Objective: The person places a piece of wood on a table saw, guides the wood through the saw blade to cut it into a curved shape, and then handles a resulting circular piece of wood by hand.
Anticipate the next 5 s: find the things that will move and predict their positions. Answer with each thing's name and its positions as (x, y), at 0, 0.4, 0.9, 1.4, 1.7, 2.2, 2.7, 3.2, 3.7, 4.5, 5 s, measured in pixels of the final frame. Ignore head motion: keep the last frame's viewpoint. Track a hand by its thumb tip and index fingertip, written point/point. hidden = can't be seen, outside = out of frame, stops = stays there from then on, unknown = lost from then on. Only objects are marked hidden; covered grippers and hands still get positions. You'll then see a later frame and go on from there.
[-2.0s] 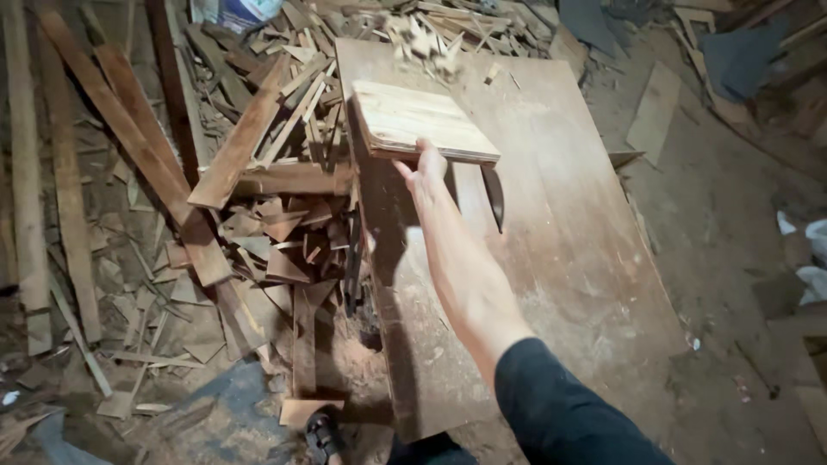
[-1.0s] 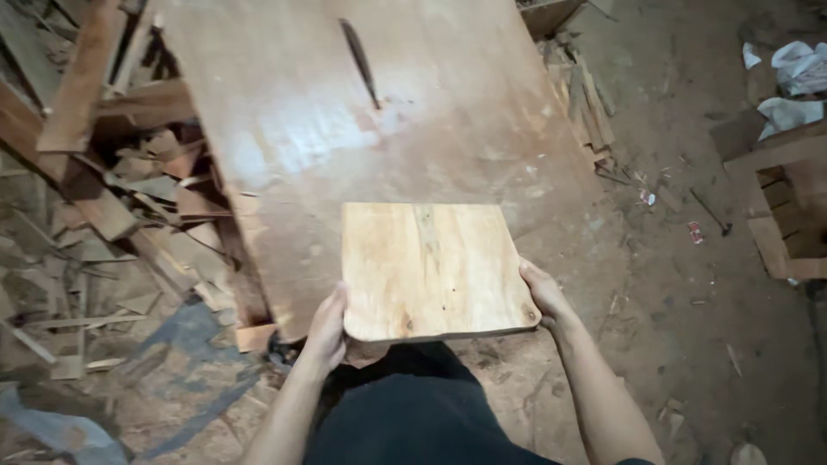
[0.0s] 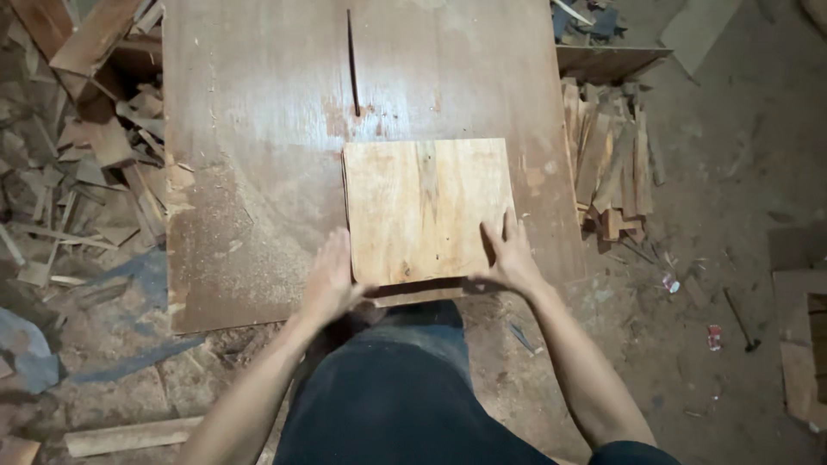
pale wooden board: (429, 212) (427, 202) (428, 193) (428, 191) (429, 186) (426, 170) (426, 147) (424, 148) (427, 138) (427, 94) (414, 56)
left hand: (369, 283)/(342, 232) (351, 278)/(344, 230) (354, 274)/(344, 222) (352, 271)/(345, 219) (351, 264)/(345, 214) (349, 245)/(345, 197) (348, 222)/(344, 175) (347, 219)/(341, 181) (353, 227)/(334, 193) (363, 266)/(349, 243) (355, 279)/(336, 261)
right hand: (471, 277)/(485, 219) (467, 271)/(475, 222) (468, 265)/(476, 218) (468, 263)/(476, 217) (469, 256)/(477, 211) (464, 242)/(473, 195) (456, 221)/(468, 166) (409, 223)/(407, 178) (409, 216)/(406, 170) (407, 171)/(405, 126) (388, 123)/(386, 81)

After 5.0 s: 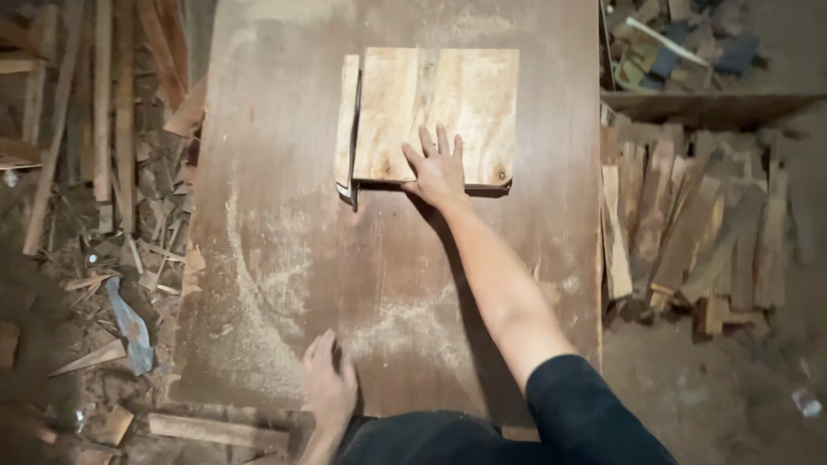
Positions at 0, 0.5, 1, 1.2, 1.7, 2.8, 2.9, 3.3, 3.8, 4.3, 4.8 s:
pale wooden board: (435, 118) (460, 238) (417, 329) (385, 359) (308, 315) (253, 220) (268, 277) (312, 346) (301, 318) (304, 292) (304, 286)
left hand: (347, 356)/(330, 335) (331, 379)/(319, 365) (320, 350)/(320, 336) (283, 342)/(288, 331) (253, 355)/(250, 318) (189, 310)/(206, 301) (182, 313)/(205, 307) (232, 382)/(248, 372) (286, 416)/(263, 360) (309, 370)/(307, 314) (309, 364)/(308, 308)
right hand: (405, 188)/(404, 145) (421, 312)/(427, 270) (454, 412)/(488, 391) (429, 440)/(436, 420) (301, 387)/(297, 389) (292, 276)/(298, 286) (319, 339)/(319, 338) (372, 390)/(393, 368) (367, 418)/(375, 366) (377, 373)/(378, 335) (378, 362)/(379, 330)

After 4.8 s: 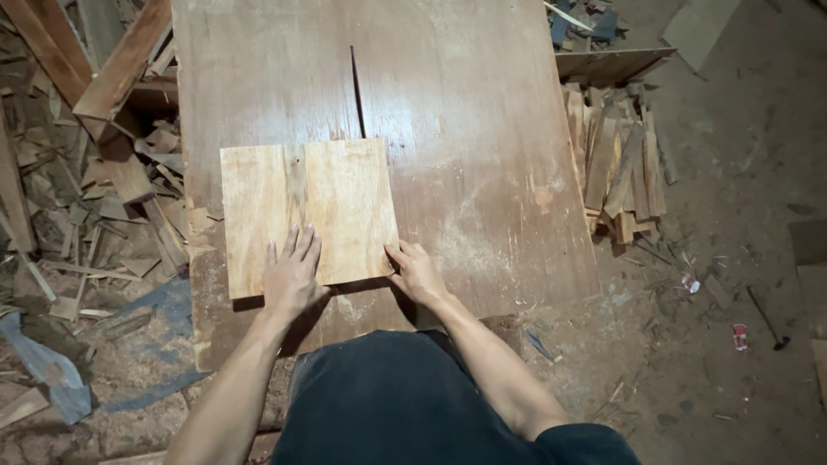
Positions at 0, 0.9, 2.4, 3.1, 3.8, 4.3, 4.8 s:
pale wooden board: (309, 216) (310, 192) (306, 158) (313, 200) (308, 147) (308, 127) (302, 101)
left hand: (325, 291)/(317, 235) (325, 270)/(317, 215) (322, 239)/(310, 183) (331, 283)/(319, 229) (326, 228)/(312, 175) (326, 207)/(313, 153) (320, 179)/(306, 126)
right hand: (389, 275)/(386, 244) (390, 253)/(386, 224) (393, 227)/(383, 202) (400, 264)/(397, 245) (395, 217)/(387, 193) (418, 202)/(431, 180) (434, 206)/(453, 185)

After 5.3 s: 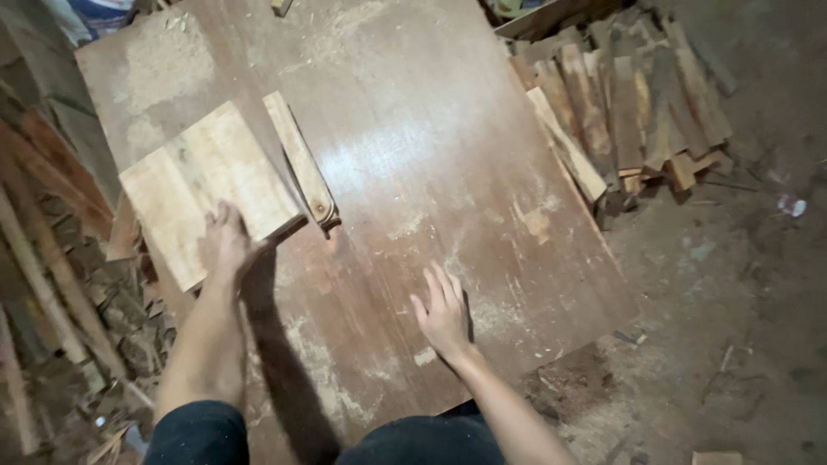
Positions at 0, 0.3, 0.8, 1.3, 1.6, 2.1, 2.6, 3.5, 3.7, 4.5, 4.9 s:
pale wooden board: (211, 194) (247, 284) (327, 364) (411, 366) (461, 342) (428, 233) (321, 99) (431, 288) (430, 287) (419, 247) (396, 229)
wooden offcut strip with knot: (301, 159) (301, 159) (301, 159) (301, 159) (301, 159) (301, 159) (235, 70) hidden hidden hidden hidden
left hand: (270, 247)/(234, 206) (310, 335)/(269, 294) (284, 409)/(276, 413) (332, 387)/(310, 378) (391, 394)/(388, 390) (422, 388)/(415, 376) (395, 385)/(393, 377) (456, 345)/(471, 362) (456, 338)/(473, 347) (464, 286)/(472, 288) (443, 258)/(465, 267)
right hand: (416, 300)/(429, 271) (415, 340)/(423, 311) (434, 411)/(440, 371) (481, 417)/(487, 401) (524, 388)/(529, 385) (497, 227)/(471, 186) (369, 83)/(377, 50) (468, 202)/(465, 174) (471, 233)/(469, 200) (444, 191)/(443, 160) (409, 171)/(403, 150)

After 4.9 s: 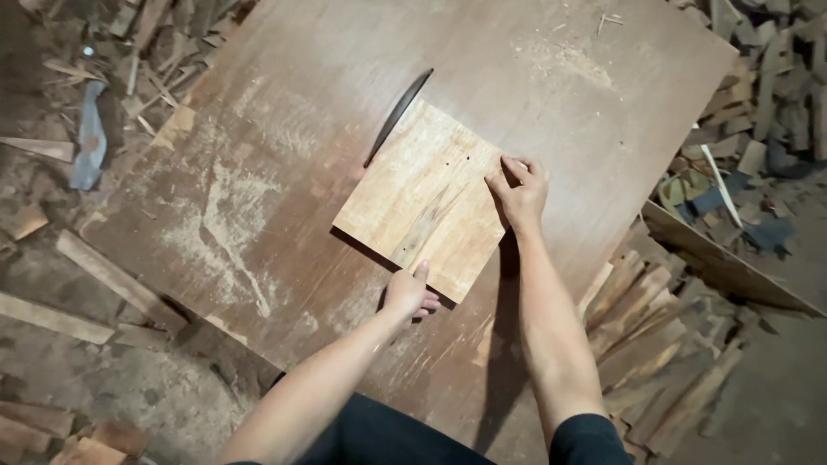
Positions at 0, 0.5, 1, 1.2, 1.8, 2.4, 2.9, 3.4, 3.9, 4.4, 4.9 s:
pale wooden board: (426, 200) (422, 189) (424, 194) (426, 186) (428, 186) (440, 159) (456, 144) (429, 186) (435, 176) stops
left hand: (426, 262)/(430, 289) (418, 249)/(420, 278) (417, 256)/(420, 287) (415, 246)/(415, 281) (415, 240)/(413, 275) (435, 215)/(417, 245) (447, 203)/(425, 220) (441, 280)/(388, 240) (419, 275)/(401, 226) (410, 275)/(400, 224) (408, 267)/(401, 222)
right hand: (488, 178)/(505, 160) (484, 169)/(502, 152) (485, 174)/(504, 157) (490, 170)/(508, 156) (492, 170)/(510, 158) (504, 151)/(524, 140) (520, 138)/(538, 129) (484, 246)/(486, 188) (476, 237)/(489, 189) (476, 242)/(492, 198) (471, 246)/(495, 204)

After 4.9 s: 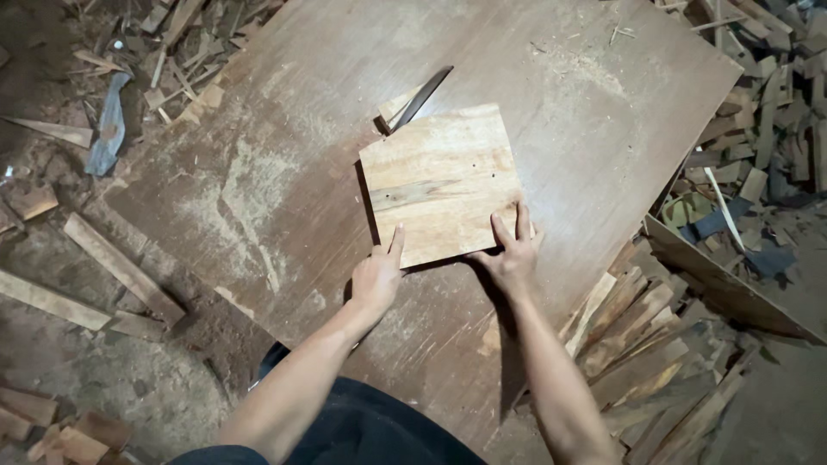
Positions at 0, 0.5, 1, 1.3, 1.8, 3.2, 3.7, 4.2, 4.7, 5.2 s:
pale wooden board: (442, 186) (468, 155) (436, 186) (441, 171) (435, 174) (452, 175) (449, 190) (450, 197) (450, 196) (457, 185)
left hand: (402, 272)/(400, 226) (417, 210)/(408, 201) (366, 256)/(384, 218) (364, 224)/(387, 194) (362, 228)/(382, 200) (366, 217)/(368, 188) (442, 240)/(442, 266) (436, 240)/(433, 273) (434, 241)/(431, 270) (427, 222)/(419, 250)
right hand: (468, 257)/(496, 218) (484, 226)/(516, 194) (445, 258)/(481, 222) (442, 244)/(477, 217) (440, 245)/(472, 217) (438, 262)/(470, 237) (485, 275)/(482, 220) (478, 281)/(479, 228) (472, 280)/(476, 229) (455, 271)/(475, 223)

